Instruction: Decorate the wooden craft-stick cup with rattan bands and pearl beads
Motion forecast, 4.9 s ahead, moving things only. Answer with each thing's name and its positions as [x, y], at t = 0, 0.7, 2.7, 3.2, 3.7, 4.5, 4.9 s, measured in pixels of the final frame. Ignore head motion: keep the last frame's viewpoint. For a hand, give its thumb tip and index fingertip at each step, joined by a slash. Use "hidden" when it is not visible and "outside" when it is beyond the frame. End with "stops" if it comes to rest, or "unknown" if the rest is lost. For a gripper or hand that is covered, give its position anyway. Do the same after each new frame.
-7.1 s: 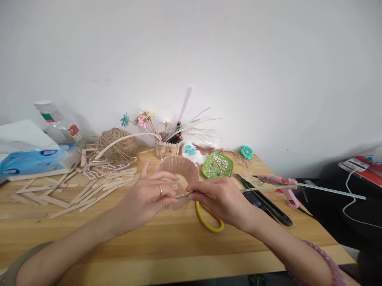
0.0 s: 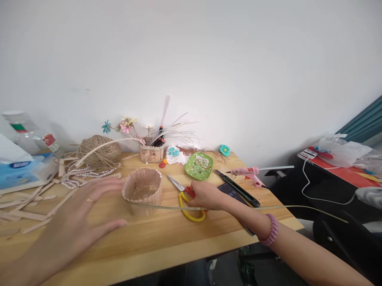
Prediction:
wooden craft-stick cup: [143, 191] [147, 193] [171, 283] outside [194, 251] [177, 227] [177, 220]
long greenish rattan band: [179, 208] [179, 200] [182, 284] outside [191, 237] [179, 221] [187, 207]
left hand: [131, 210]/[125, 178] [149, 202]/[135, 177] unknown
right hand: [189, 202]/[194, 195] [197, 204]/[198, 214] outside/[206, 283] outside [207, 239]/[204, 246] [187, 223]/[181, 225] [206, 218]/[203, 202]

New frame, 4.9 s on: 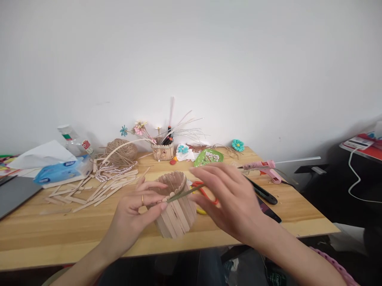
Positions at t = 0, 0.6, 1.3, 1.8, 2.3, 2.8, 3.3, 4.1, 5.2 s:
wooden craft-stick cup: [175, 205] [160, 182] [165, 185] [167, 188] [171, 186] [173, 185] [172, 186] stops
long greenish rattan band: [183, 194] [169, 185] [168, 170] [168, 171] [172, 169] [175, 172] [173, 171] [175, 173] [175, 173]
red and yellow scissors: [202, 197] [195, 191] [200, 207] [195, 207] [195, 204] [199, 208] stops
left hand: [164, 203]/[170, 206] [156, 191]/[161, 194] [162, 176]/[166, 179] [164, 174]/[168, 175] [166, 175]/[170, 175] [167, 179]/[172, 178] [168, 176]/[172, 176] [170, 176]/[175, 176] [171, 179]/[177, 178]
right hand: [194, 200]/[191, 186] [203, 197]/[201, 192] [187, 212]/[200, 215] [182, 211]/[197, 213] [185, 208]/[197, 207] [190, 214]/[204, 213] [188, 211]/[202, 213] [184, 211]/[198, 212] [188, 212]/[202, 212]

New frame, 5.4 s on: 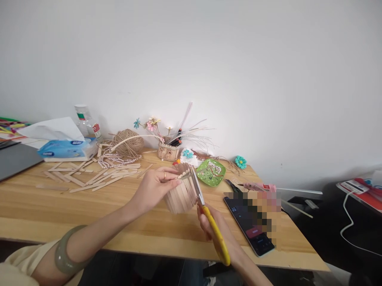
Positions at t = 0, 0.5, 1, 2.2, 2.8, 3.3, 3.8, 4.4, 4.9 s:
wooden craft-stick cup: [180, 189] [179, 191] [176, 191] [152, 185] [154, 178] [155, 177] [155, 177] [159, 181] [178, 178]
long greenish rattan band: [185, 175] [185, 178] [182, 179] [149, 181] [163, 180] hidden hidden hidden [162, 199]
red and yellow scissors: [207, 212] [207, 213] [203, 211] [187, 196] stops
short pale rattan offcut: hidden hidden hidden [239, 194] [245, 197] [252, 199] [256, 203] [267, 205] [267, 205]
left hand: [181, 180]/[185, 180] [181, 183]/[186, 182] [179, 182]/[182, 186] [135, 183]/[140, 190] [155, 203]/[163, 182] [130, 162]/[136, 157] [136, 183]/[143, 175] [154, 193]/[155, 166] [158, 190]/[162, 168]
right hand: [194, 213]/[201, 222] [196, 213]/[200, 221] [193, 207]/[200, 223] [196, 189]/[196, 196] [162, 203]/[168, 198] [214, 188]/[213, 200] [270, 198]/[270, 205] [229, 194]/[228, 194] [174, 189]/[195, 159]

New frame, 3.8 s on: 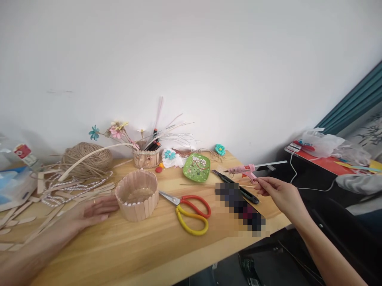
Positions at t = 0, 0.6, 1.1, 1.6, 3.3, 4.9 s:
wooden craft-stick cup: [138, 195] [145, 198] [168, 189] [170, 211] [167, 181] hidden
long greenish rattan band: hidden hidden [154, 223] [205, 206] [187, 168] hidden
pink hot glue gun: [245, 172] [245, 172] [245, 172] [245, 172] outside [214, 185]
left hand: [113, 213]/[121, 198] [142, 216]/[135, 182] [146, 212]/[145, 183] [160, 212]/[168, 178] [169, 179]/[158, 163] unknown
right hand: [256, 178]/[256, 184] [223, 188]/[220, 186] [168, 208]/[181, 161] [189, 192]/[177, 168] [352, 108]/[357, 115] [212, 195]/[208, 194]

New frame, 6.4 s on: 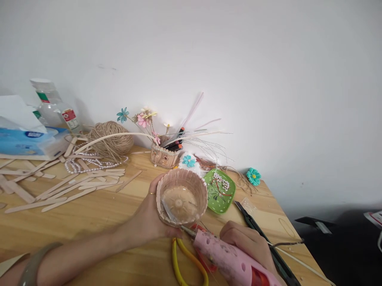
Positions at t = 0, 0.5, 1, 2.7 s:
long greenish rattan band: [175, 226] [176, 224] [178, 222] [205, 239]

